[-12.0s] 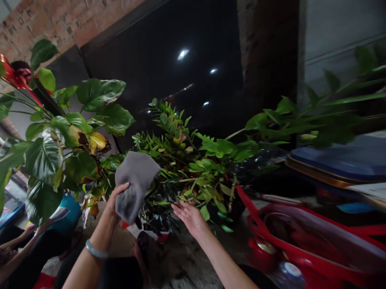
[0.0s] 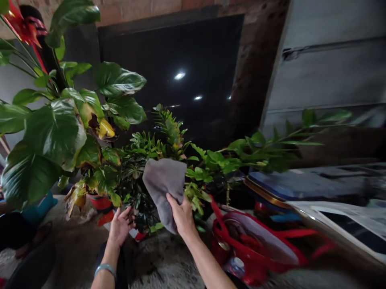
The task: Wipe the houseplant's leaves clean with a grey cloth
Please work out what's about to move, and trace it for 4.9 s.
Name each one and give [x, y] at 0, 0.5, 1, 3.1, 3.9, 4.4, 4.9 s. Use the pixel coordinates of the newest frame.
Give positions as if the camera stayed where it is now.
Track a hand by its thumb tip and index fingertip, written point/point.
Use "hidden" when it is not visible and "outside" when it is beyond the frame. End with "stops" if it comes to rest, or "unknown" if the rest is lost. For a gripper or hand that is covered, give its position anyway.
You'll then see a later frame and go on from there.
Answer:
grey cloth: hidden [161, 186] [165, 182] [157, 224] [146, 216] [129, 203] [138, 212]
left hand: [122, 208]/[130, 208] [129, 216]/[126, 212] [126, 214]/[127, 209] [120, 210]/[128, 209] unknown

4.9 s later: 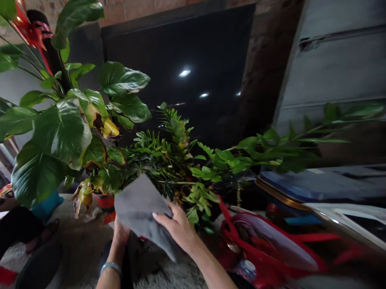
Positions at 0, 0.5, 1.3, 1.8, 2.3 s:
grey cloth: [144, 212] [168, 200] [158, 245] [155, 247] [151, 261]
left hand: [122, 208]/[129, 207] [121, 208]/[131, 207] [123, 210]/[131, 209] [122, 210]/[132, 208] [120, 216]/[133, 213]
right hand: [155, 214]/[149, 208] [173, 203]/[173, 199] [164, 228]/[162, 229] [157, 228]/[155, 230] [153, 247]/[151, 246]

